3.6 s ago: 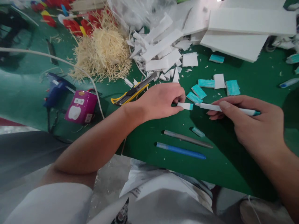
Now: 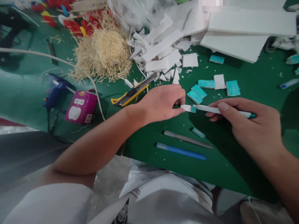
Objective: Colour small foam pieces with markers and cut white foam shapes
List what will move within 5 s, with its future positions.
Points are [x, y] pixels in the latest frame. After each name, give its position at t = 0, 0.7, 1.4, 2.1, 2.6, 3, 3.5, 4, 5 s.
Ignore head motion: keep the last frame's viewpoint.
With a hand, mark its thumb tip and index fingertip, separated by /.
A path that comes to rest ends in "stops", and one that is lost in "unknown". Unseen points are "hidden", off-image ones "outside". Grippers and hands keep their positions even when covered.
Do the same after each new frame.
white marker with teal end: [224, 111] [226, 117] [224, 110] [224, 112] [225, 115] [223, 111] [223, 110] [227, 115] [228, 111]
right hand: [215, 105]/[211, 109] [215, 107]/[212, 114] [215, 104]/[211, 109] [216, 104]/[211, 110] [215, 105]/[212, 113] [215, 104]/[211, 109] [214, 104]/[210, 107] [216, 103]/[213, 113] [221, 102]/[215, 109]

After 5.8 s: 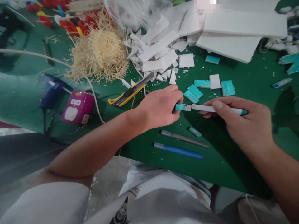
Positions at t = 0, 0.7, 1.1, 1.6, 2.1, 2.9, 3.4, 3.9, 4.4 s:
white marker with teal end: [217, 110] [217, 112] [218, 111] [217, 110] [220, 111] [222, 112] [224, 112] [223, 110] [224, 113]
right hand: [209, 102]/[205, 107] [208, 104]/[205, 112] [211, 102]/[206, 110] [210, 103]/[206, 108] [213, 101]/[209, 109] [213, 104]/[209, 111] [216, 104]/[210, 111] [215, 102]/[211, 110] [215, 105]/[211, 112]

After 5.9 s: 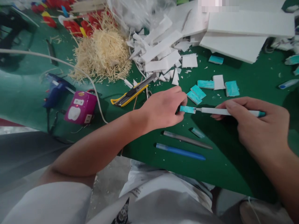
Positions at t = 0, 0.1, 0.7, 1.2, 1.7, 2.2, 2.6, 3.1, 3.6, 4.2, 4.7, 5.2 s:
white marker with teal end: [230, 112] [230, 113] [231, 115] [232, 114] [232, 112] [233, 111] [232, 112] [233, 110] [231, 111] [229, 112] [225, 113] [224, 113]
left hand: [178, 111]/[179, 108] [177, 111]/[180, 108] [177, 111]/[179, 108] [177, 111]/[180, 108] [176, 111]/[179, 108] [177, 111]/[180, 108] [177, 111]/[180, 108] [174, 106]/[186, 98] [185, 115]/[177, 100] [183, 113]/[183, 102] stops
right hand: [225, 105]/[218, 112] [223, 106]/[218, 113] [224, 107]/[219, 113] [225, 106]/[219, 111] [227, 105]/[221, 111] [229, 105]/[221, 110] [227, 105]/[220, 111] [227, 103]/[218, 110] [225, 103]/[218, 111] [223, 103]/[217, 110] [219, 106]/[214, 112] [217, 105]/[214, 112]

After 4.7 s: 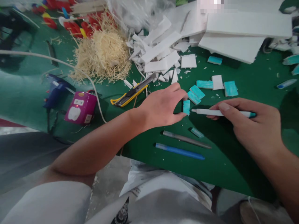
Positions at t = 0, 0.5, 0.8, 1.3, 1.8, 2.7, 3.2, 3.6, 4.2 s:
white marker with teal end: [224, 113] [223, 112] [223, 110] [224, 112] [223, 110] [223, 109] [233, 111] [244, 107] [257, 102]
left hand: [181, 113]/[183, 102] [181, 113]/[183, 102] [181, 113]/[184, 103] [181, 113]/[185, 103] [181, 114]/[185, 103] [181, 114]/[184, 103] [184, 114]/[182, 103] [185, 130]/[176, 123] [194, 129]/[193, 127]
right hand: [217, 106]/[212, 112] [216, 105]/[213, 112] [217, 103]/[212, 107] [214, 101]/[212, 111] [216, 104]/[212, 110] [215, 100]/[211, 105] [226, 100]/[219, 109] [240, 93]/[229, 105] [255, 86]/[264, 112]

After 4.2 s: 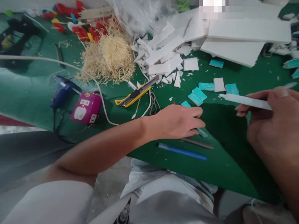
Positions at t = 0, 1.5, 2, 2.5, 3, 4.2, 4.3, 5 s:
white marker with teal end: [258, 104] [239, 114] [213, 117] [208, 127] [211, 129] stops
translucent teal marker cap: [202, 133] [209, 107] [199, 111] [190, 121] stops
blue marker: [183, 152] [183, 152] [183, 152] [198, 135] [219, 112] [250, 97] [271, 92] [291, 91]
translucent blue marker cap: [164, 146] [164, 146] [164, 146] [179, 129] [199, 105] [201, 127] [192, 132] [193, 132]
left hand: [196, 130]/[195, 128] [218, 108]/[202, 105] [200, 112]/[194, 110] [188, 121]/[185, 118] [204, 95]/[198, 101] [197, 127]/[196, 126] [192, 132]/[191, 132] [188, 110]/[202, 86]
right hand: [256, 88]/[265, 113] [236, 111]/[230, 107] [247, 150]/[239, 132] unknown

